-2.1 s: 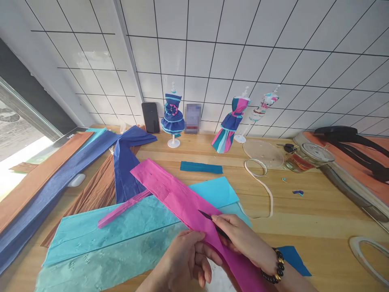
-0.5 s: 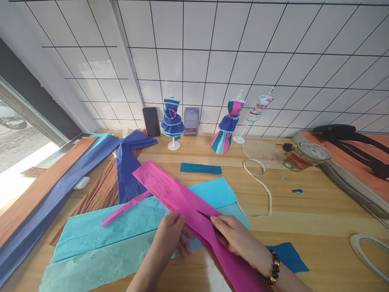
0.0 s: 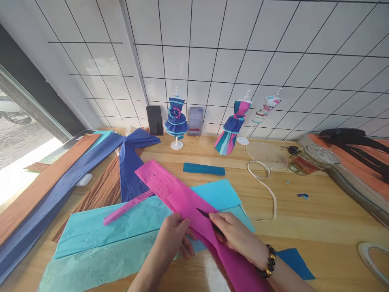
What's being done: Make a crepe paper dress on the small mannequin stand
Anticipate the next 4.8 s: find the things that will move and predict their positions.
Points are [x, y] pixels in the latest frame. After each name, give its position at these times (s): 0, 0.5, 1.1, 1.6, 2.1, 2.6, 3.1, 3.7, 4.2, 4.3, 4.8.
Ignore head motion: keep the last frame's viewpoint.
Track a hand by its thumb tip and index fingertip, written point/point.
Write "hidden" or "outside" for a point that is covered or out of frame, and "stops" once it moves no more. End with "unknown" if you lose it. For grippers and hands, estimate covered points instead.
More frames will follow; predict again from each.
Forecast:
black and yellow thread snips: [213, 221] [210, 219] [210, 220] [207, 216] [207, 217] [208, 218] [209, 219] [202, 213] stops
right hand: [208, 213]/[216, 232] [205, 212]/[211, 229] [205, 212]/[213, 229] [202, 208]/[209, 225] [204, 210]/[210, 228] [203, 211]/[209, 226] [206, 212]/[211, 229] [198, 204]/[202, 219] stops

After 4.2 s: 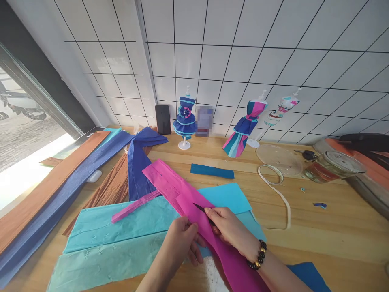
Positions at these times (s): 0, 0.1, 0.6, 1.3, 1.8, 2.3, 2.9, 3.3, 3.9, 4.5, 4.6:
black and yellow thread snips: [209, 217] [209, 217] [209, 217] [205, 212] [202, 210] [202, 211] [197, 206] [194, 204] stops
right hand: [204, 208]/[210, 224] [204, 208]/[210, 224] [204, 209]/[211, 224] [201, 203]/[207, 219] [198, 202]/[204, 217] [198, 203]/[205, 216] [195, 197]/[203, 210] stops

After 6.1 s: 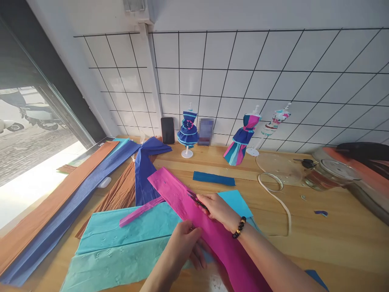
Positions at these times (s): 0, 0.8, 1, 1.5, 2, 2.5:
black and yellow thread snips: [201, 204] [327, 233] [329, 233] [378, 251] [338, 237] [349, 239]
large pink crepe paper sheet: [191, 210] [213, 219] [218, 223] [210, 204] stops
left hand: [206, 228]/[203, 234] [212, 223]/[212, 218] [218, 227]/[216, 218] [239, 214]/[235, 205] [241, 197]/[242, 196] [219, 182]/[222, 179]
right hand: [197, 194]/[201, 207] [325, 235]/[322, 230] [317, 236]/[316, 224] [239, 278]/outside [322, 236]/[313, 223] [258, 245]/[250, 222]

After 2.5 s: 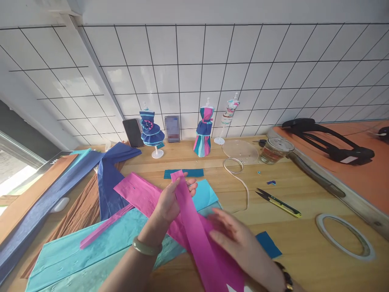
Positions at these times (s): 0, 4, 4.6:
short pink crepe paper strip: [196, 230] [222, 271] [210, 263]
turquoise crepe paper sheet: [126, 243] [126, 243] [147, 225]
left hand: [183, 178]/[186, 174] [197, 278]/[207, 272] [171, 201]/[167, 192]
right hand: [216, 228]/[213, 208] [252, 257]/[255, 273] [255, 258]/[252, 270]

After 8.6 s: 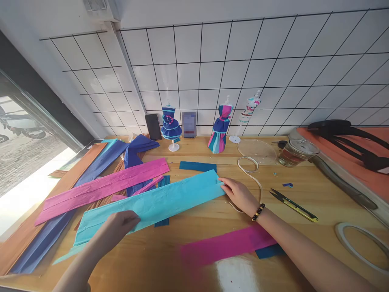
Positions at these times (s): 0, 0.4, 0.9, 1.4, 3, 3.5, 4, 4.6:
left hand: [140, 217]/[132, 229] [140, 217]/[132, 230] [140, 218]/[135, 226] [142, 220]/[136, 225] [81, 246]/[81, 235] unknown
right hand: [223, 185]/[217, 180] [223, 188]/[217, 182] [222, 196]/[214, 190] [209, 219]/[205, 207] [211, 219]/[206, 209] [205, 216]/[201, 202] [205, 216]/[202, 202] [200, 226]/[197, 205]

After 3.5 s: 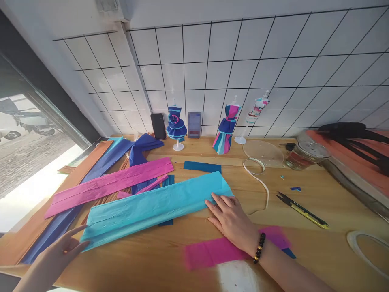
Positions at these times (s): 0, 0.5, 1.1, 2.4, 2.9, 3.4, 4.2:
curled white tape strip: [253, 176] [253, 176] [253, 176] [257, 178] stops
right hand: [210, 217]/[206, 203] [209, 217]/[206, 203] [204, 226]/[201, 206] [275, 202]/[268, 201] [265, 213]/[257, 211] unknown

